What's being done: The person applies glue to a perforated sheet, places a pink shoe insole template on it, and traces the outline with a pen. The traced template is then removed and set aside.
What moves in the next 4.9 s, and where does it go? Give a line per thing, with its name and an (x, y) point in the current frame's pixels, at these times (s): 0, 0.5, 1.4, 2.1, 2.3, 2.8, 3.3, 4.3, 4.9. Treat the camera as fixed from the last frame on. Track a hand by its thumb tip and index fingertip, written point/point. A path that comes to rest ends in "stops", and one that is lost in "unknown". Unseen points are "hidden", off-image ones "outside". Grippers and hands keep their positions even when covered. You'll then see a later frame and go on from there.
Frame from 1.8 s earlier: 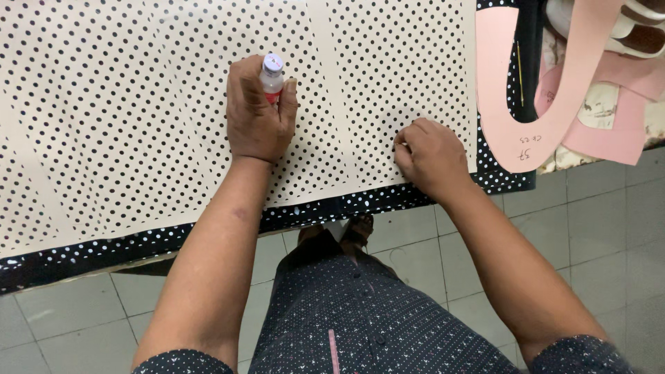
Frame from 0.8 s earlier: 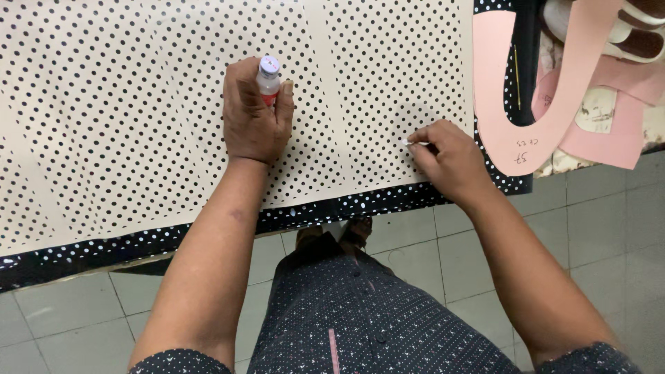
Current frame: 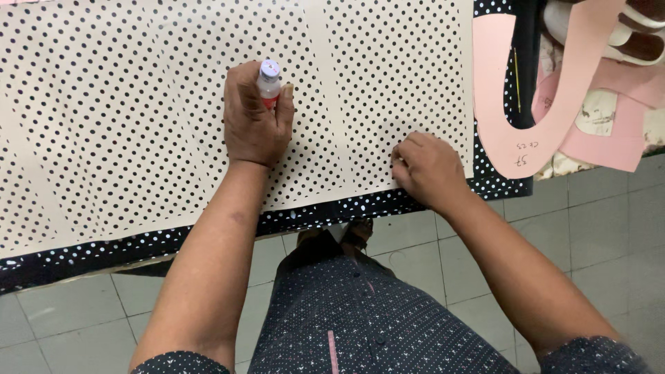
small white cotton swab: (414, 154) (414, 159) (397, 177) (397, 177) (382, 176) (383, 181) (373, 179) (360, 185) (364, 184)
right hand: (394, 161)/(397, 157) (408, 164)/(411, 160) (393, 176)/(398, 177) (396, 177)/(398, 174) (382, 176)/(388, 175) (384, 181)/(386, 181) (375, 179)/(377, 179) (358, 183)/(365, 184) (365, 184)/(368, 185)

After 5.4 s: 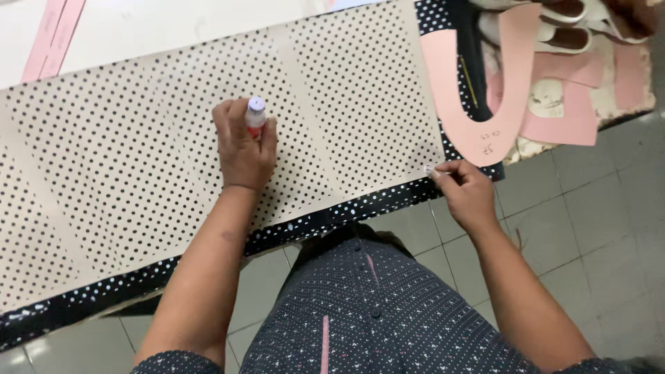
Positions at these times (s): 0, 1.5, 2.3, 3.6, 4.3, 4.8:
small clear bottle with red label: (256, 118) (181, 196) (137, 199) (147, 191) stops
pink U-shaped shoe template marked 37 CK 23: (484, 126) (471, 105) (312, 150) (366, 55) (359, 54) (360, 64)
left hand: (271, 118)/(250, 96) (194, 171)/(144, 180) (157, 184)/(95, 186) (355, 170)/(326, 132) (350, 165)/(327, 136) (349, 169)/(324, 133)
right hand: (432, 171)/(434, 169) (534, 88)/(530, 88) (334, 122)/(330, 124) (414, 81)/(414, 47) (413, 91)/(411, 53) (413, 100)/(416, 65)

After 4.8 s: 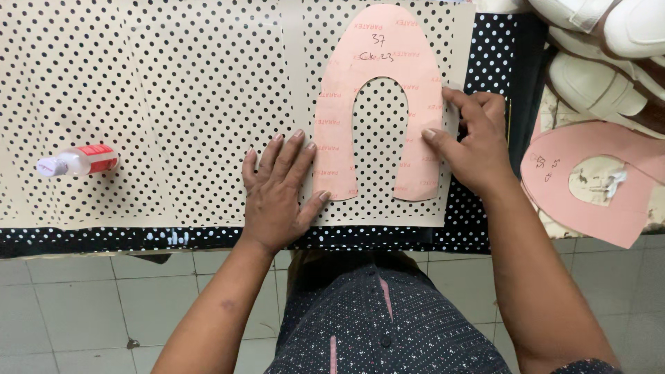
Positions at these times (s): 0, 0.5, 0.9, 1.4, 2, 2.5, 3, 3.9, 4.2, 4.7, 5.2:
left hand: (325, 195)/(309, 145) (326, 195)/(312, 148) (325, 195)/(311, 149) (324, 194)/(309, 149) (329, 204)/(326, 162) (330, 201)/(327, 161) (326, 190)/(327, 160) (335, 147)/(338, 106) (334, 142)/(338, 102) (336, 139)/(325, 99) (333, 138)/(330, 106)
right hand: (429, 136)/(447, 94) (429, 143)/(446, 103) (432, 145)/(445, 103) (439, 155)/(443, 104) (432, 164)/(442, 102) (434, 164)/(443, 102) (433, 164)/(443, 102) (431, 163)/(442, 104) (430, 157)/(444, 102) (432, 146)/(447, 97) (433, 149)/(446, 100)

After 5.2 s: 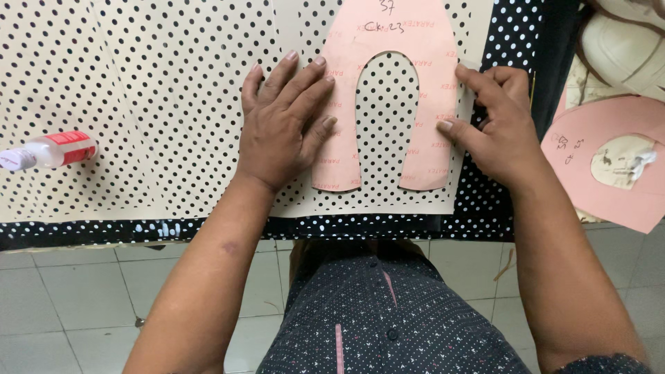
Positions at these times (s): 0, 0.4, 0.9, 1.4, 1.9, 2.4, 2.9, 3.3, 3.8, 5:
left hand: (334, 119)/(329, 82) (334, 120)/(330, 83) (336, 120)/(328, 80) (335, 120)/(328, 82) (337, 127)/(328, 81) (342, 133)/(331, 82) stops
right hand: (444, 128)/(461, 73) (444, 130)/(460, 75) (446, 135)/(458, 76) (445, 145)/(456, 75) (446, 147)/(458, 75) (447, 146)/(457, 75) (445, 145)/(455, 72) (446, 145)/(457, 74) (442, 147)/(456, 71) (415, 198)/(445, 158)

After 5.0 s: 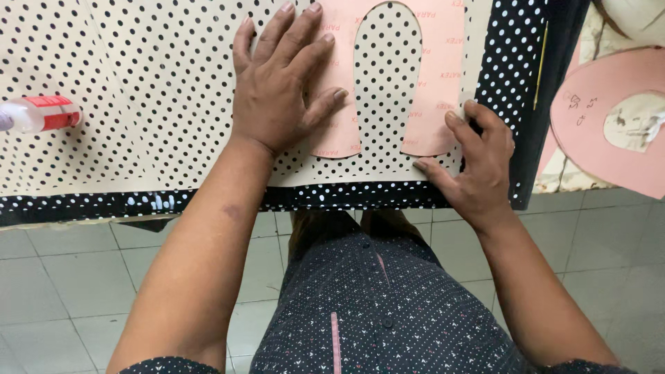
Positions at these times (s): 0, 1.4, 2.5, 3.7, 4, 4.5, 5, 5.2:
pink U-shaped shoe template marked 37 CK 23: (390, 3) (435, 74) (438, 56) (441, 47) (393, 1) outside stops
left hand: (343, 91)/(327, 45) (338, 101)/(330, 44) (337, 96)/(327, 34) (339, 95)/(330, 47) (342, 94)/(329, 47) (340, 92)/(324, 33) stops
right hand: (419, 164)/(451, 117) (420, 161)/(449, 129) (421, 148)/(447, 112) (421, 165)/(443, 114) (420, 160)/(442, 112) (436, 102)/(468, 50) stops

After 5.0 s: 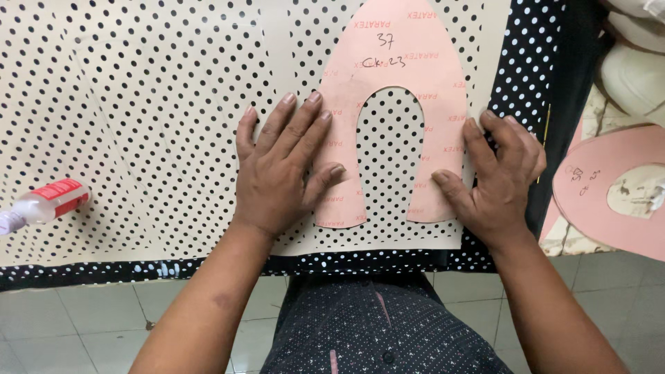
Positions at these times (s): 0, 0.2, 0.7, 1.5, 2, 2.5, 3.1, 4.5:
left hand: (340, 168)/(326, 115) (341, 166)/(325, 115) (342, 171)/(327, 124) (342, 171)/(329, 124) (343, 171)/(329, 123) (345, 175)/(330, 147) (351, 234)/(322, 165) (339, 221)/(321, 169)

